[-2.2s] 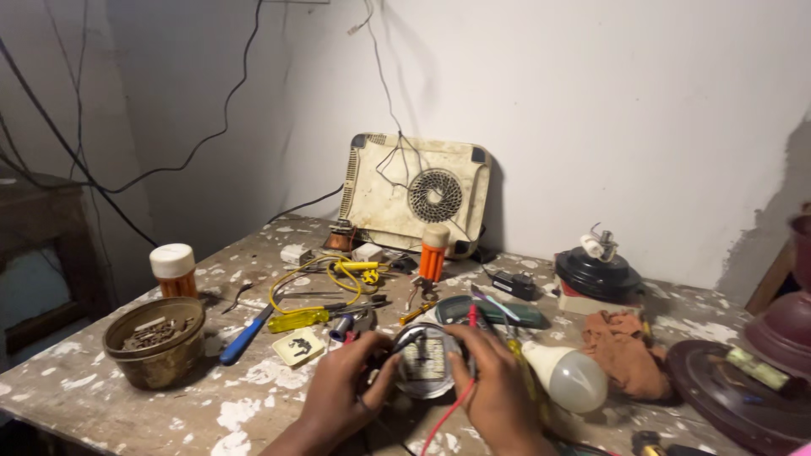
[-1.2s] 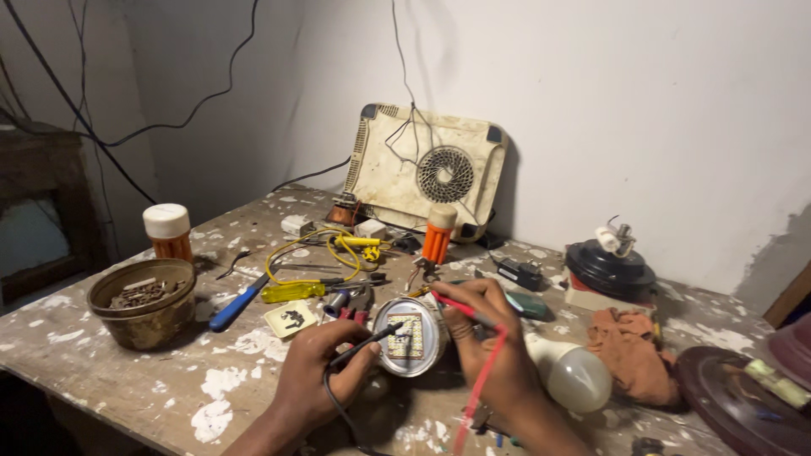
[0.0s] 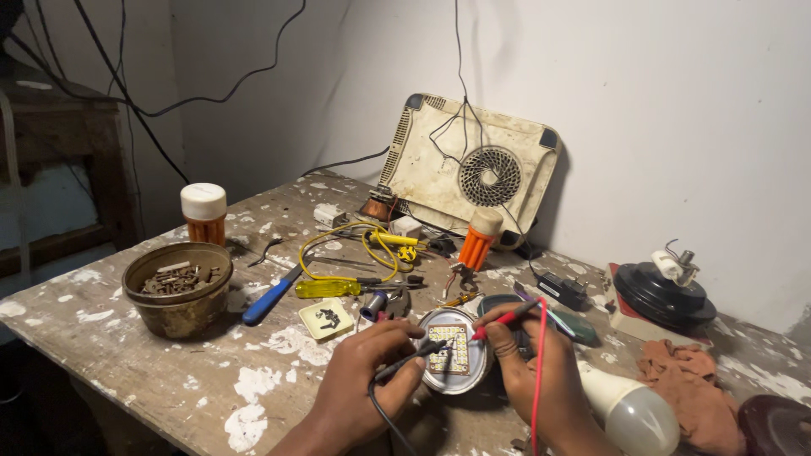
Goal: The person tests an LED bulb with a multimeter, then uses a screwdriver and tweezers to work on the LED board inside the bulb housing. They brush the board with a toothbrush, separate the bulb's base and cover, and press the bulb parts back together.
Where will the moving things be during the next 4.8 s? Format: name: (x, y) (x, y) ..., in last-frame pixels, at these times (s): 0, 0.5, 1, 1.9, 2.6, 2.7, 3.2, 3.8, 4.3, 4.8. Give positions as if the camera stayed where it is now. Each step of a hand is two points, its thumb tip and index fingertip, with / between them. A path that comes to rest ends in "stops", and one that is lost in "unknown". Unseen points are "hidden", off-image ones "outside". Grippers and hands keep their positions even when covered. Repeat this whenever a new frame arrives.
red multimeter probe: (503, 319) (500, 320) (496, 322) (493, 326) (485, 342) (481, 347) (444, 357) (461, 349) (492, 349) (496, 352)
black multimeter probe: (411, 358) (417, 359) (415, 358) (404, 358) (394, 362) (393, 362) (367, 364) (374, 365) (399, 366) (404, 365)
left hand: (419, 363)/(412, 353) (425, 365)/(422, 349) (422, 365)/(419, 351) (413, 365)/(413, 348) (404, 367)/(406, 348) (401, 370)/(402, 353) (375, 370)/(382, 359) (382, 371)/(384, 365) (406, 375)/(406, 365) (411, 373)/(404, 370)
right hand: (488, 325)/(485, 321) (496, 324)/(488, 317) (490, 328)/(485, 319) (484, 328)/(478, 324) (470, 340)/(477, 334) (467, 348)/(472, 338) (452, 374)/(448, 342) (465, 363)/(457, 341) (479, 354)/(482, 339) (483, 359)/(484, 338)

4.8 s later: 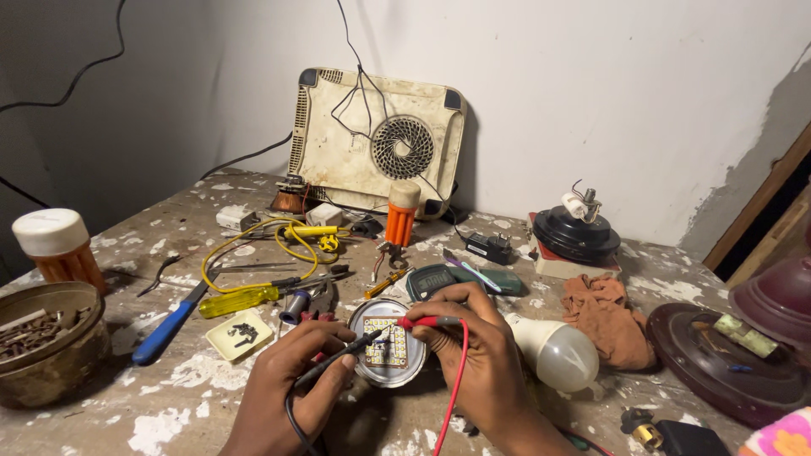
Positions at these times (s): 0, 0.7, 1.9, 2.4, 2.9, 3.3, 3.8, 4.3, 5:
red multimeter probe: (426, 322) (426, 322) (419, 314) (418, 336) (370, 316) (337, 323) (448, 293) (612, 301) (603, 310)
black multimeter probe: (338, 356) (339, 357) (323, 349) (334, 352) (332, 321) (320, 314) (440, 277) (597, 292) (591, 302)
left hand: (346, 363)/(340, 360) (348, 363)/(340, 360) (332, 352)/(336, 337) (345, 353)/(340, 340) (347, 327)/(335, 313) (351, 344)/(320, 304) (378, 359)/(386, 318) (373, 356)/(368, 326) (278, 321)/(264, 305)
right hand: (414, 332)/(412, 311) (417, 333)/(413, 311) (400, 322)/(402, 307) (420, 336)/(403, 306) (389, 341)/(361, 297) (320, 358)/(330, 309) (433, 305)/(437, 280) (590, 311)/(617, 290) (596, 324)/(603, 302)

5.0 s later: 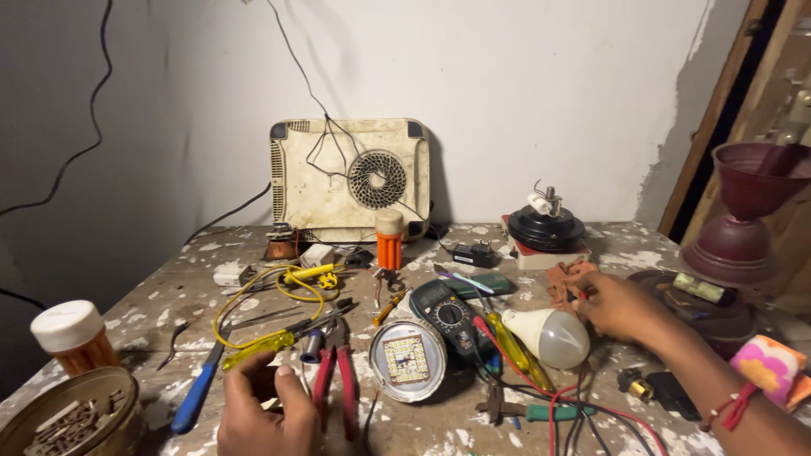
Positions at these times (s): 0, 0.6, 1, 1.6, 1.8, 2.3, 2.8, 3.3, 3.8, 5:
open LED bulb housing with LED board: (407, 360) (410, 359) (415, 364) (419, 365) (419, 363) (418, 363) (392, 372) stops
metal tweezers: (262, 318) (262, 318) (262, 318) (262, 318) (262, 318) (262, 318) (262, 318) (262, 318) (264, 324) (454, 326)
left hand: (286, 369)/(269, 356) (388, 320)/(386, 319) (388, 329)/(386, 329) (403, 339)/(394, 328) (405, 338)/(396, 329) (413, 337)/(398, 325) (260, 305)/(258, 311) (248, 332)/(262, 315) (246, 327)/(253, 317) (397, 329)/(399, 331)
right hand: (577, 308)/(578, 286) (435, 345)/(436, 333) (441, 360)/(440, 338) (474, 360)/(468, 336) (473, 360)/(475, 334) (476, 363)/(484, 331) (465, 349)/(466, 324) (454, 360)/(456, 323) (449, 363)/(447, 331) (437, 333)/(425, 304)

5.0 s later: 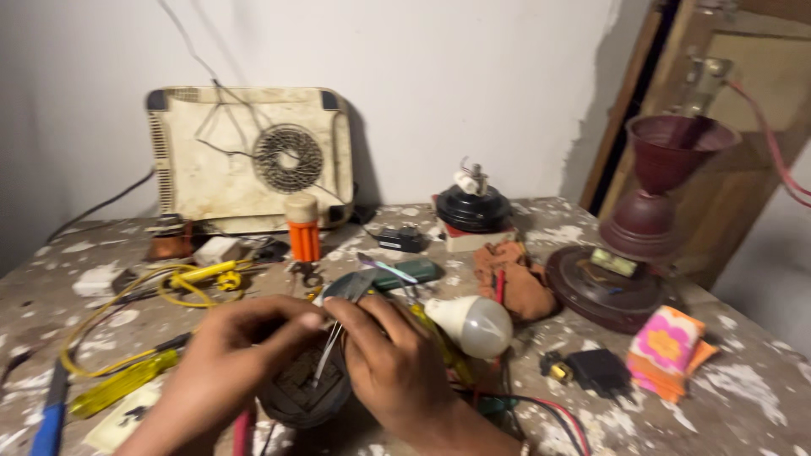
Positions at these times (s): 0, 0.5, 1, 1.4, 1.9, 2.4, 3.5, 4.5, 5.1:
open LED bulb housing with LED board: (305, 383) (316, 370) (325, 364) (317, 359) (318, 352) (331, 355) (330, 338) (340, 338) (342, 343)
metal tweezers: (331, 345) (347, 334) (357, 326) (346, 330) (347, 350) (376, 280) (396, 306) (388, 285) (396, 285)
left hand: (308, 328)/(314, 329) (281, 340)/(275, 351) (308, 339)/(299, 322) (292, 322)/(294, 317) (287, 310)/(299, 324) (297, 316)/(298, 327) (282, 316)/(287, 309) (353, 385)/(310, 288) (365, 401)/(322, 300)
right hand: (351, 330)/(334, 300) (337, 348)/(335, 319) (359, 331)/(353, 308) (352, 336)/(342, 309) (364, 325)/(348, 280) (380, 281)/(363, 271) (399, 313)/(400, 299) (388, 295)/(387, 284) (399, 299)/(401, 280)

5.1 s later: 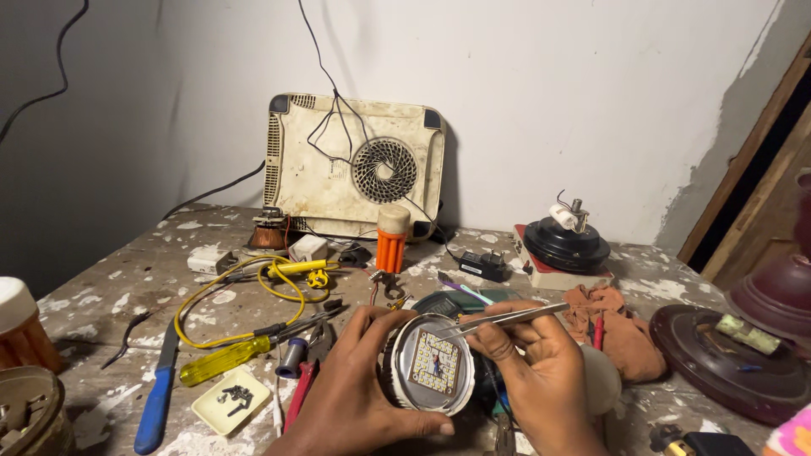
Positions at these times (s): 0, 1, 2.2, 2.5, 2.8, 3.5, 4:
metal tweezers: (507, 318) (498, 336) (494, 336) (492, 340) (493, 336) stops
right hand: (487, 330)/(490, 310) (470, 349)/(482, 325) (466, 349)/(477, 328) (464, 352)/(474, 329) (466, 349)/(478, 328) stops

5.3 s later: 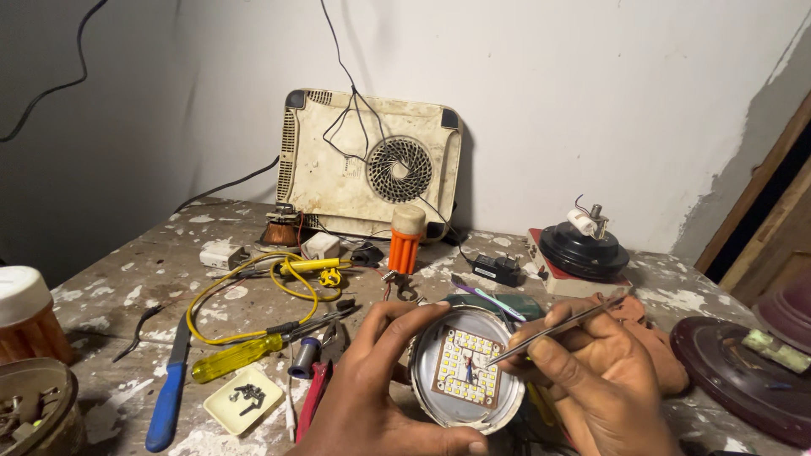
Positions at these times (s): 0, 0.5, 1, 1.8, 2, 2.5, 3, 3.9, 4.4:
metal tweezers: (555, 331) (557, 334) (560, 333) (546, 400) (544, 398) (541, 398) (545, 383) stops
right hand: (545, 345)/(549, 321) (550, 350)/(553, 323) (546, 347)/(555, 323) (515, 388)/(534, 372) (513, 385)/(534, 371) (500, 381)/(527, 366) (508, 379)/(526, 364) stops

